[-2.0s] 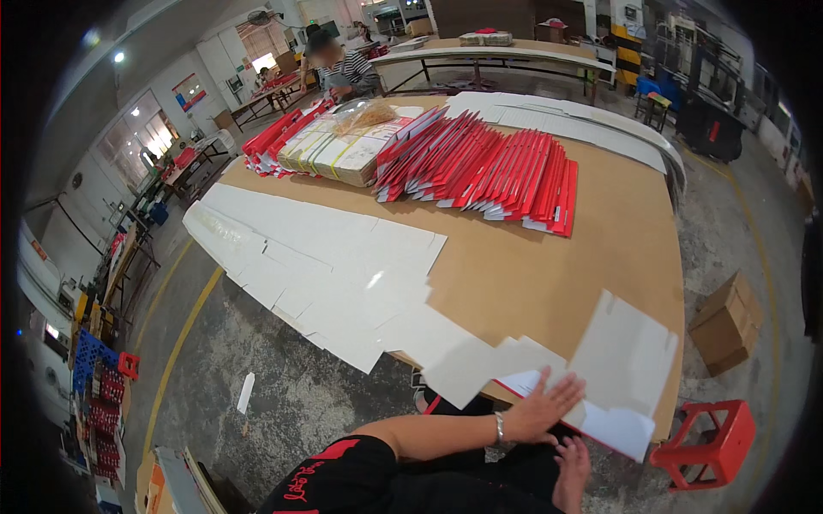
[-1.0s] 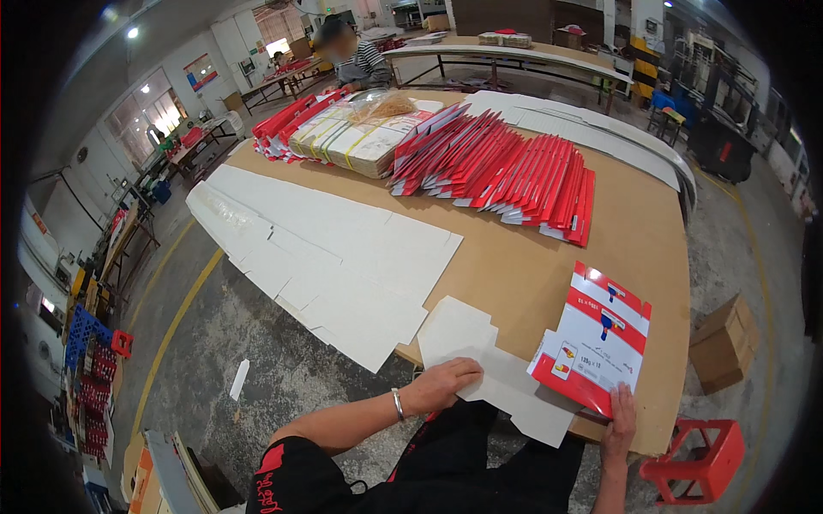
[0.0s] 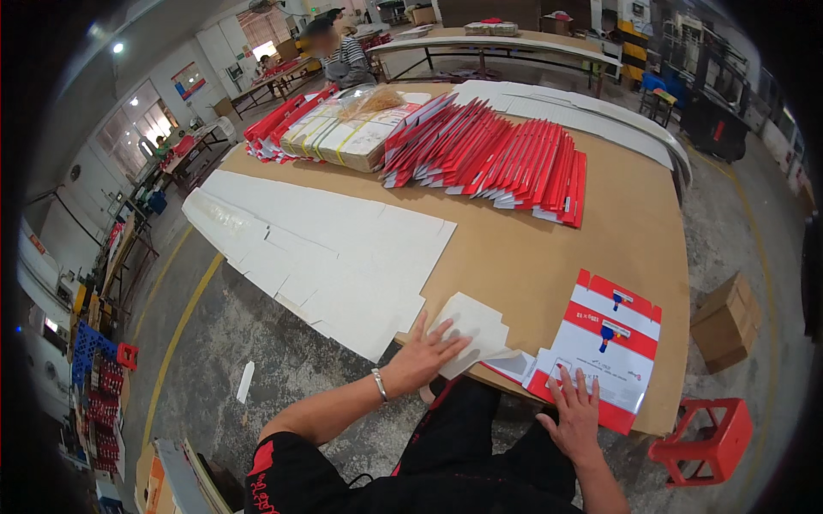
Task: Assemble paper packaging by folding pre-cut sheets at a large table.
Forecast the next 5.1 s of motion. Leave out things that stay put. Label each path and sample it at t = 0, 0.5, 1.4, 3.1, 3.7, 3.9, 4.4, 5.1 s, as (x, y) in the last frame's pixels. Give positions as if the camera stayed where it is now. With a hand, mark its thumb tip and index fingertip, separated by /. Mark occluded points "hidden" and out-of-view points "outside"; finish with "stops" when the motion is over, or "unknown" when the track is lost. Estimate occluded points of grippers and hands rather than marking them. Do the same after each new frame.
red and white carton blank: (594, 360) (593, 367) (596, 359) (625, 331) (600, 194) (586, 191) stops
red and white carton blank: (379, 270) (379, 270) (379, 270) (379, 270) (392, 268) (412, 275) (544, 347) (581, 357)
left hand: (437, 361)/(468, 338) (469, 338)/(434, 306) (519, 382)/(538, 351) (477, 390)/(475, 340) (369, 366)/(370, 336) (407, 353)/(418, 340) (444, 377)/(463, 354) (538, 394)/(547, 378)
right hand: (538, 417)/(553, 381) (539, 423)/(554, 387) (558, 407)/(547, 381) (658, 397)/(661, 384) (590, 210)/(597, 201) (496, 324)/(500, 287) (607, 411)/(604, 400) (616, 421)/(650, 397)

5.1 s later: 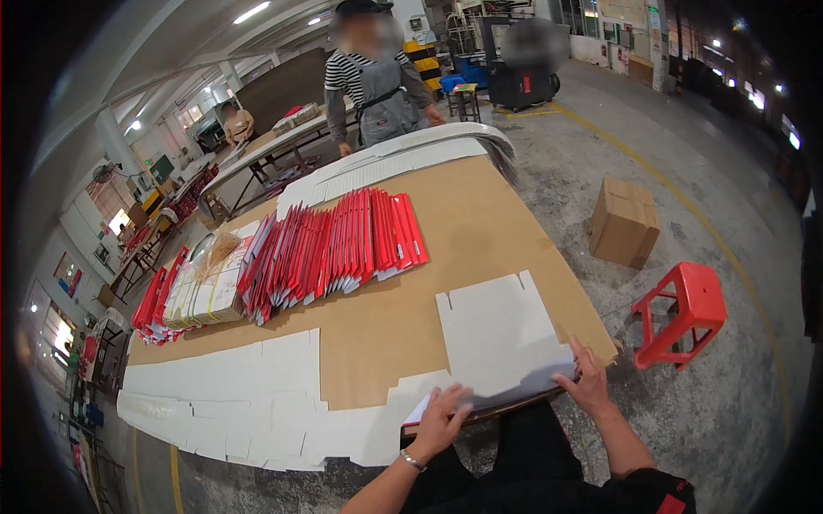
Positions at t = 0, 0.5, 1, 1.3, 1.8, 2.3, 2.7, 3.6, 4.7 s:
red and white carton blank: (482, 362) (518, 359) (471, 334) (470, 346) (503, 329) (475, 346) (479, 350) (485, 351) (494, 345)
left hand: (470, 413)/(469, 396) (525, 426)/(519, 382) (518, 427)/(502, 384) (434, 448)/(435, 416) (416, 403)/(417, 397) (441, 425)/(415, 386) (376, 438)/(375, 414) (409, 396)/(404, 373) (437, 406)/(435, 377)
right hand: (557, 383)/(571, 344) (534, 420)/(538, 406) (533, 379)/(522, 362) (549, 368)/(528, 352) (564, 366)/(544, 338) (475, 410)/(464, 378) (474, 419)/(465, 385) (501, 402)/(471, 390) (505, 385)/(472, 377)

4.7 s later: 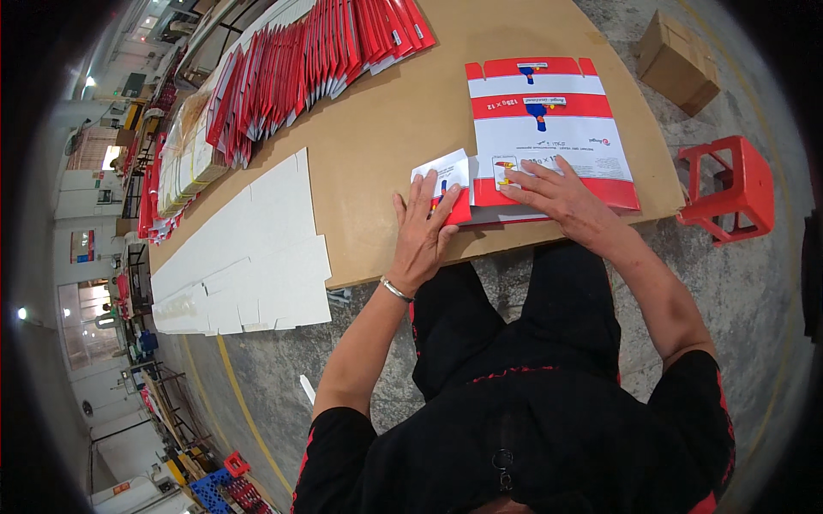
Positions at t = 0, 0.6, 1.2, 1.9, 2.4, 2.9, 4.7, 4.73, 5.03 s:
red and white carton blank: (540, 148) (540, 151) (541, 153) (580, 163) (485, 30) (420, 13) stops
red and white carton blank: (276, 244) (276, 244) (276, 244) (276, 244) (276, 244) (270, 251) (532, 170) (541, 169) (604, 174)
left hand: (461, 225)/(458, 187) (465, 222)/(462, 186) (479, 222)/(466, 181) (547, 260)/(515, 204) (366, 319)/(321, 288) (306, 291)/(300, 283) (550, 245)/(537, 189) (558, 252)/(547, 192) (553, 261)/(540, 200)
right hand: (549, 204)/(508, 189) (537, 224)/(504, 204) (544, 224)/(507, 206) (590, 280)/(583, 258) (567, 43)/(562, 29) (491, 66)/(488, 49) (599, 241)/(604, 228) (580, 246)/(578, 234) (611, 224)/(608, 221)

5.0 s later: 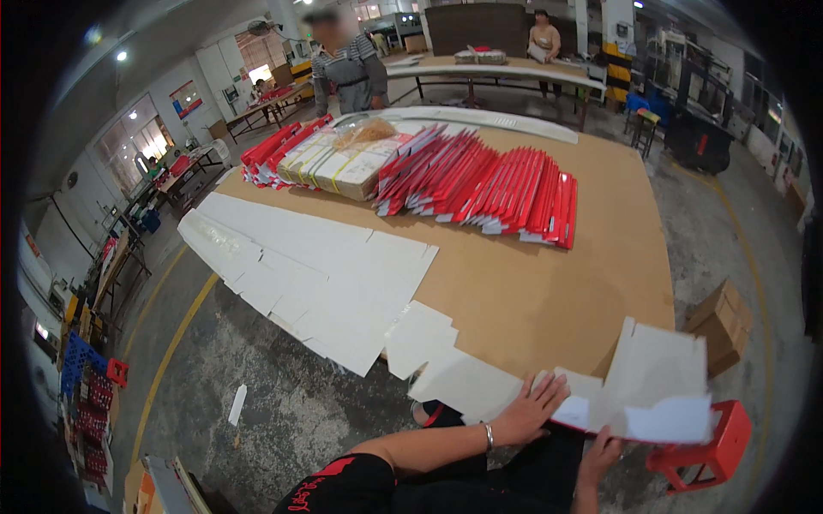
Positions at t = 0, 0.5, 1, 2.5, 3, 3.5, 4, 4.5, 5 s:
red and white carton blank: (617, 392) (557, 337) (595, 337) (577, 354) (576, 357) (576, 352) (607, 343) (581, 215) (572, 225)
red and white carton blank: (360, 289) (360, 289) (360, 289) (360, 289) (360, 289) (360, 289) (360, 289) (366, 282) (457, 334)
left hand: (548, 437)/(567, 390) (451, 403)/(476, 373) (480, 354)/(480, 340) (503, 385)/(522, 355) (505, 386)/(521, 357) (534, 344)/(532, 296) (465, 386)/(461, 339) (351, 369)/(346, 342) (474, 438)/(492, 391)
right hand: (603, 428)/(601, 426) (605, 396)/(597, 368) (616, 401)/(619, 366) (564, 401)/(542, 375) (551, 411)/(537, 386) (561, 412)/(542, 388) (649, 404)/(653, 395) (574, 227)/(578, 224) (525, 404)/(520, 398)

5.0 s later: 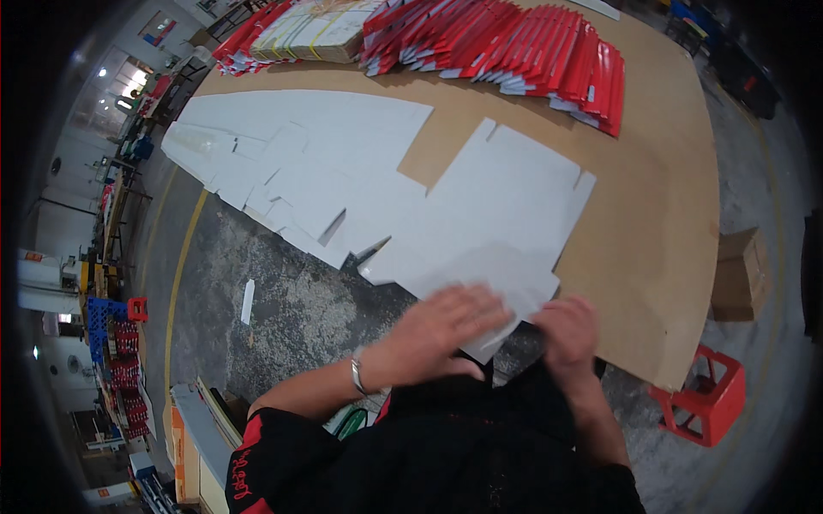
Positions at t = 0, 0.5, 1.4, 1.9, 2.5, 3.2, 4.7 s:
red and white carton blank: (463, 231) (469, 226) (606, 310) (620, 301) (673, 356) (634, 260) (624, 289)
left hand: (477, 364)/(504, 311) (384, 310)/(381, 227) (518, 298)/(527, 280) (583, 321)/(594, 298) (568, 383)/(608, 335) (482, 279)/(496, 272) (515, 281)/(547, 255)
right hand: (542, 327)/(537, 319) (507, 295)/(491, 278) (636, 400)/(651, 382) (655, 378)/(689, 381) (641, 377)/(646, 368) (652, 347)/(658, 310) (597, 333)/(581, 299)

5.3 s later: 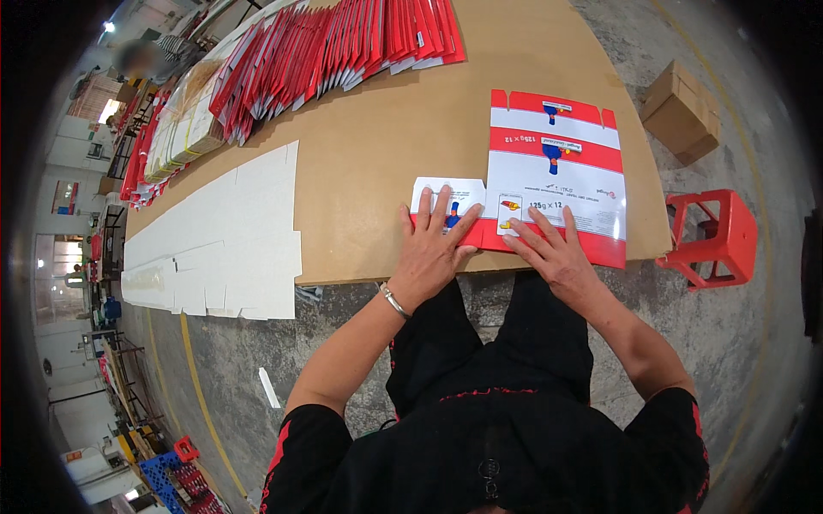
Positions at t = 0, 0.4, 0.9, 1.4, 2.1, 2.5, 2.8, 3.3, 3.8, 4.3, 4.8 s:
red and white carton blank: (545, 188) (545, 191) (547, 195) (556, 96) (461, 24) stops
red and white carton blank: (255, 231) (255, 231) (255, 231) (255, 231) (246, 235) (297, 241) (449, 234) (527, 217) (540, 199) (616, 229) (520, 156)
left hand: (474, 249)/(477, 207) (475, 251)/(475, 211) (502, 202)/(466, 160) (331, 297)/(286, 258) (302, 293)/(291, 281) (371, 296)/(356, 281) (427, 326)/(415, 260) (459, 257)/(460, 236) (517, 246)/(514, 216) (562, 302)/(569, 237) (418, 294)/(430, 253)
right hand: (540, 258)/(508, 236) (539, 264)/(508, 243) (547, 324)/(542, 289) (639, 134)/(635, 118) (467, 161)/(454, 146) (450, 266)/(424, 250) (551, 281)/(543, 275) (631, 282)/(631, 262) (629, 258)/(660, 239) (607, 268)/(609, 253) (609, 223)/(590, 190)

